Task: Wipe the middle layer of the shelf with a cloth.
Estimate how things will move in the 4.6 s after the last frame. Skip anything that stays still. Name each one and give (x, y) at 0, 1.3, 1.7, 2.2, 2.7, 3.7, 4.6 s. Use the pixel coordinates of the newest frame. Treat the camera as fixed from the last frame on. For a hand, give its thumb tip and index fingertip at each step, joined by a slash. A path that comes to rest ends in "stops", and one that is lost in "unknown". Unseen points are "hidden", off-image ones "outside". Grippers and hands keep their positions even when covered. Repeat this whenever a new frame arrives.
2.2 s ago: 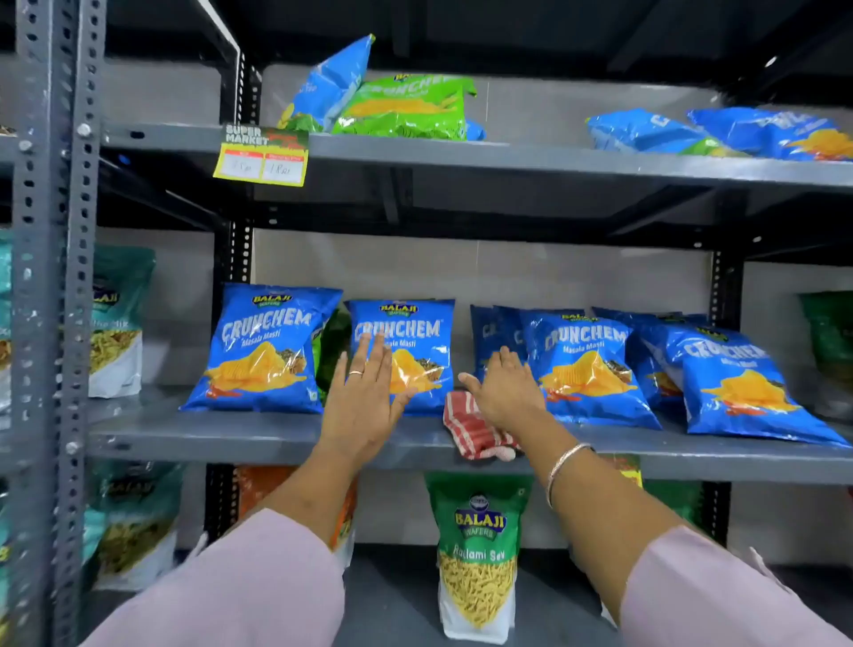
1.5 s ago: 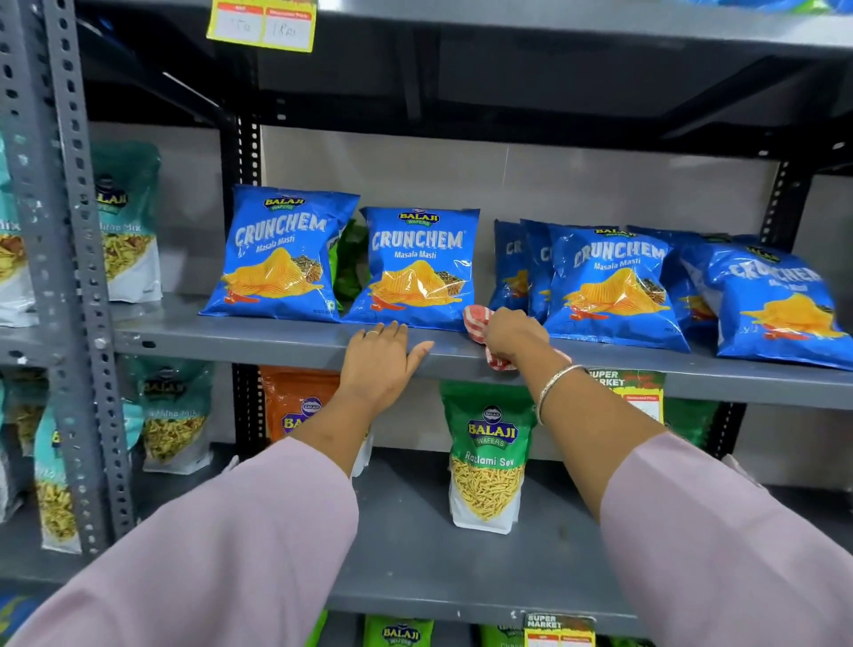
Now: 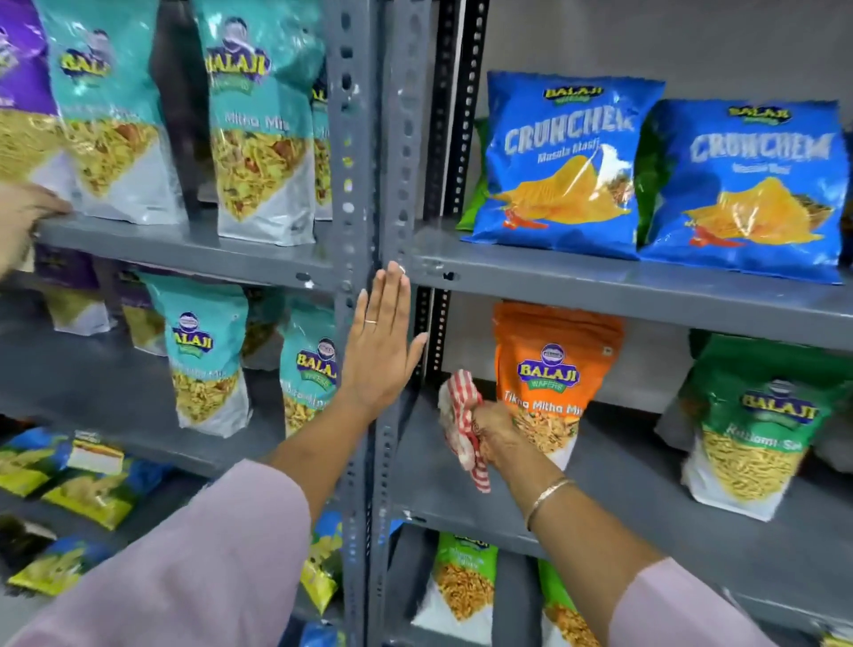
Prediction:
red and white checked cloth: (462, 427) (448, 413) (434, 439) (445, 492) (435, 491) (448, 452) (451, 410)
right hand: (465, 413)/(461, 410) (445, 391)/(449, 396) (420, 440)/(423, 417) (448, 488)/(439, 496) (422, 497)/(410, 467) (434, 444)/(449, 429) (420, 396)/(426, 374)

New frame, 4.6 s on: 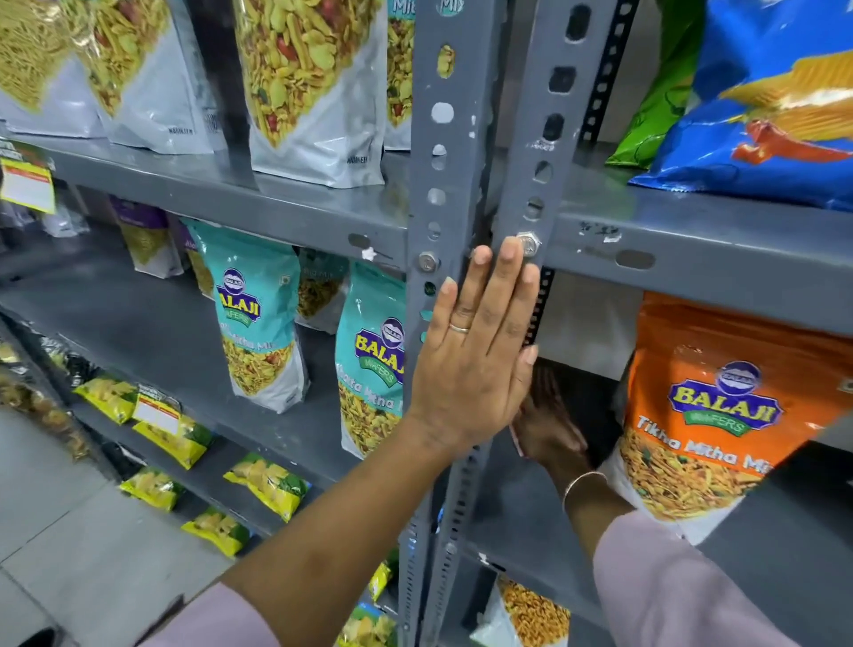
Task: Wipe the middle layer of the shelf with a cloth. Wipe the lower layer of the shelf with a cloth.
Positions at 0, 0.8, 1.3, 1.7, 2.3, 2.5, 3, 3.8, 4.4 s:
red and white checked cloth: (546, 416) (552, 499) (538, 529) (737, 643) outside outside (814, 492) outside outside
left hand: (529, 334)/(518, 258) (525, 332)/(522, 254) (524, 330)/(525, 246) (524, 326)/(507, 244) (766, 623)/(709, 536) (764, 645)/(685, 587) (737, 621)/(668, 574) (726, 613)/(665, 577) (718, 615)/(663, 579)
right hand: (507, 393)/(516, 364) (564, 510)/(551, 475) (510, 518)/(517, 479) (697, 612)/(695, 564) outside/(803, 612) outside (808, 515)/(808, 470) outside outside/(812, 646)

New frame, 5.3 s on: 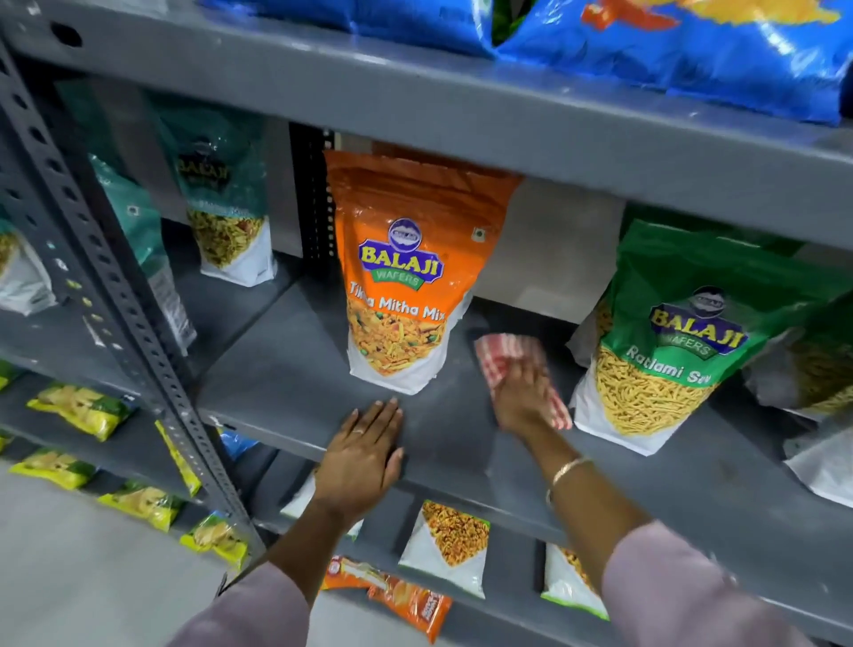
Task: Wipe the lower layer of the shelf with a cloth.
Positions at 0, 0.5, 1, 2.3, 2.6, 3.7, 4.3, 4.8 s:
red and white checked cloth: (517, 374) (515, 361) (493, 392) (638, 512) (729, 529) (728, 475) (779, 512) (804, 523)
left hand: (398, 440)/(391, 421) (403, 446)/(394, 417) (401, 449)/(393, 419) (580, 490)/(545, 479) (648, 511)/(590, 493) (669, 527)/(598, 498) (670, 525)/(597, 501) (647, 541)/(596, 501)
right hand: (507, 387)/(524, 357) (500, 367)/(512, 343) (474, 386)/(483, 354) (625, 520)/(626, 475) (748, 555)/(717, 501) (720, 477)/(699, 444) (769, 525)/(751, 483) (807, 521)/(794, 480)

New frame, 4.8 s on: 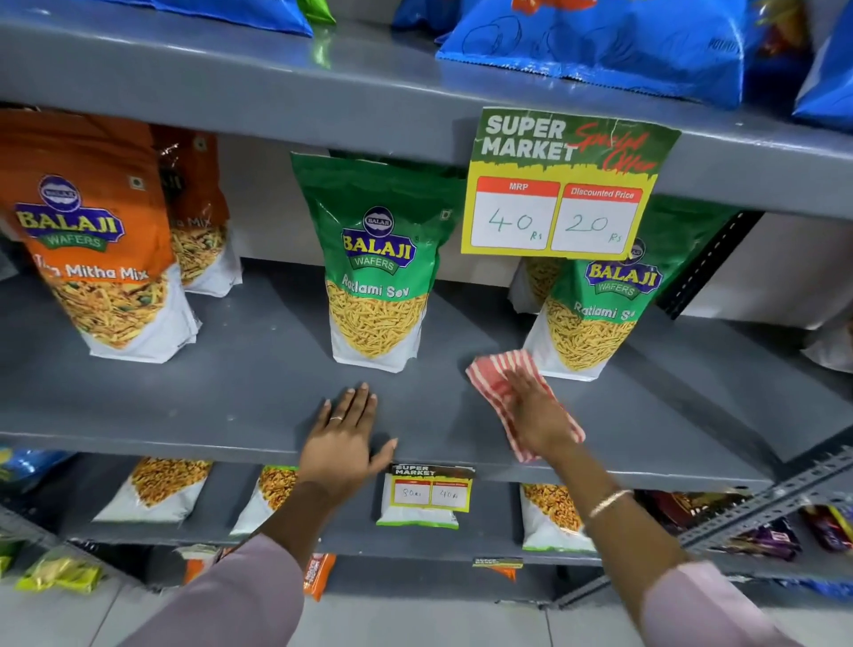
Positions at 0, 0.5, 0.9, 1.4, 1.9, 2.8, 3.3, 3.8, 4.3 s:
red and white checked cloth: (517, 398) (476, 366) (440, 413) (459, 389) (500, 413) (647, 417) (675, 345) (643, 350) (698, 491)
left hand: (386, 443)/(360, 422) (392, 437)/(370, 387) (395, 427)/(359, 427) (396, 428)/(360, 424) (430, 431)/(388, 425) (585, 421)/(527, 401) (601, 438)/(548, 421) (587, 450)/(548, 416) (587, 450)/(548, 422)
right hand: (515, 395)/(513, 365) (492, 373)/(482, 350) (460, 413)/(443, 387) (442, 395)/(444, 365) (481, 409)/(495, 379) (654, 426)/(630, 388) (660, 344)/(664, 326) (626, 346)/(616, 329) (701, 483)/(674, 459)

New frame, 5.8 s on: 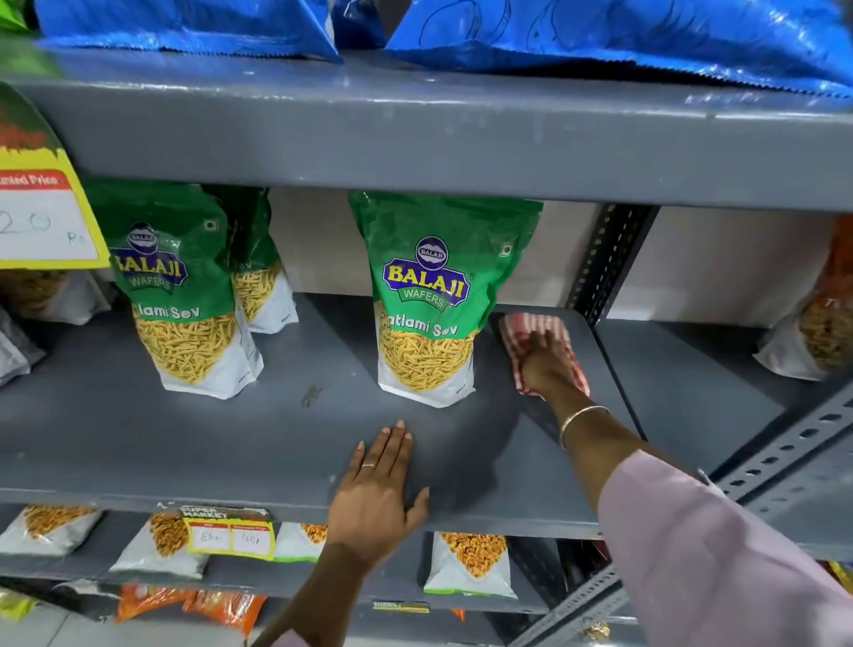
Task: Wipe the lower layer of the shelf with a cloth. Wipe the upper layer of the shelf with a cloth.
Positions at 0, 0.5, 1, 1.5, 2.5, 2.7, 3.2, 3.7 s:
red and white checked cloth: (541, 350) (568, 356) (539, 362) (536, 381) (450, 489) (373, 450) hidden outside
left hand: (418, 491)/(398, 457) (423, 491)/(402, 456) (424, 487)/(406, 424) (424, 483)/(402, 430) (426, 421)/(407, 425) (358, 413)/(310, 423) unknown
right hand: (523, 348)/(538, 326) (542, 340)/(559, 333) (530, 361)/(543, 349) (519, 388)/(528, 362) (431, 504)/(429, 491) (348, 500)/(393, 447) unknown

